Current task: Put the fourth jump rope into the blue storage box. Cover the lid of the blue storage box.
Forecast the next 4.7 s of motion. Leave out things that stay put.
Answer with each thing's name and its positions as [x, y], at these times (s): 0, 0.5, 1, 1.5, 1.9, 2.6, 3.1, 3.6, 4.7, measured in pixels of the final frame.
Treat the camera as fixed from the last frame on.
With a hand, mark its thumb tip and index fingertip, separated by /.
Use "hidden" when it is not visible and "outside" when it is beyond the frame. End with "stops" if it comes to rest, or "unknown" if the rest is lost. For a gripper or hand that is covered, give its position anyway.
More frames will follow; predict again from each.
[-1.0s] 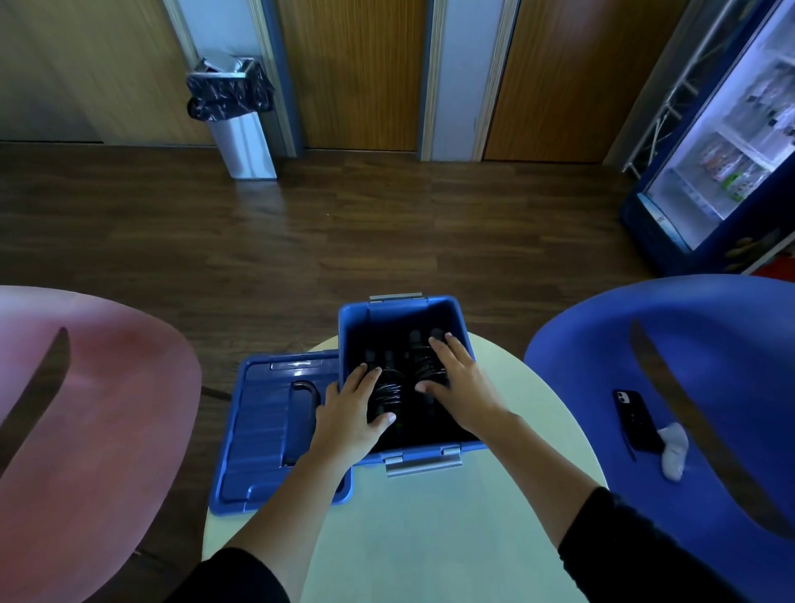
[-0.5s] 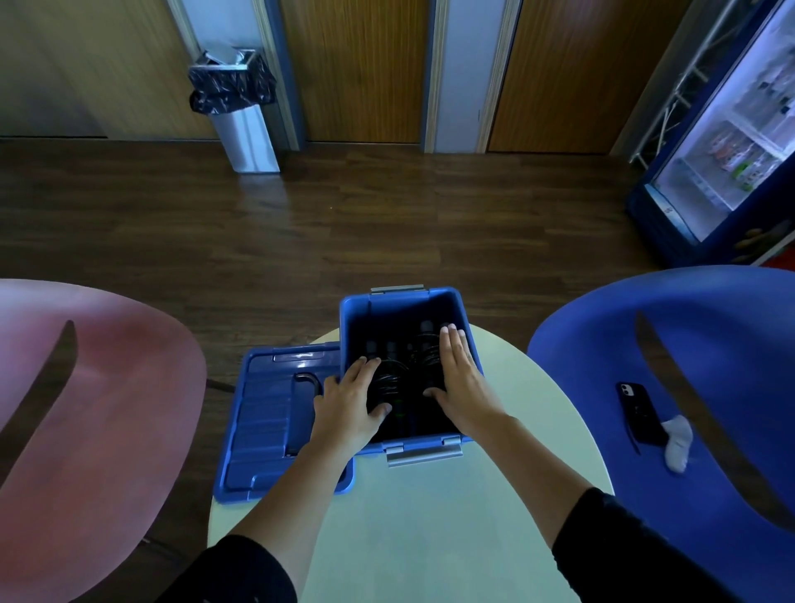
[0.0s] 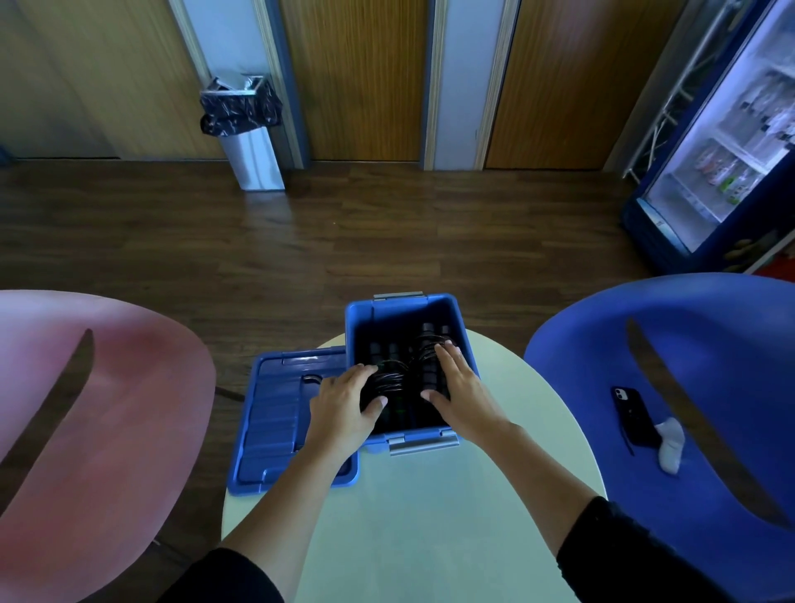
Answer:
blue box lid with black handle: [296, 419] [289, 417] [299, 419] [264, 370] [381, 362] [414, 367] [415, 371] [414, 376] [409, 369]
left hand: [384, 394]/[375, 363] [253, 411]/[237, 400] [246, 434]/[242, 403] [207, 392]/[204, 361] [319, 376]/[317, 343] [358, 371]/[348, 356] [380, 288]/[368, 278] [387, 290]/[383, 291] [414, 395]/[406, 359]
right hand: [423, 387]/[437, 339] [301, 401]/[313, 381] [315, 418]/[352, 384] [286, 362]/[323, 326] [412, 348]/[450, 321] [459, 336]/[472, 321] [421, 278]/[431, 273] [415, 285]/[425, 294] [429, 392]/[435, 352]

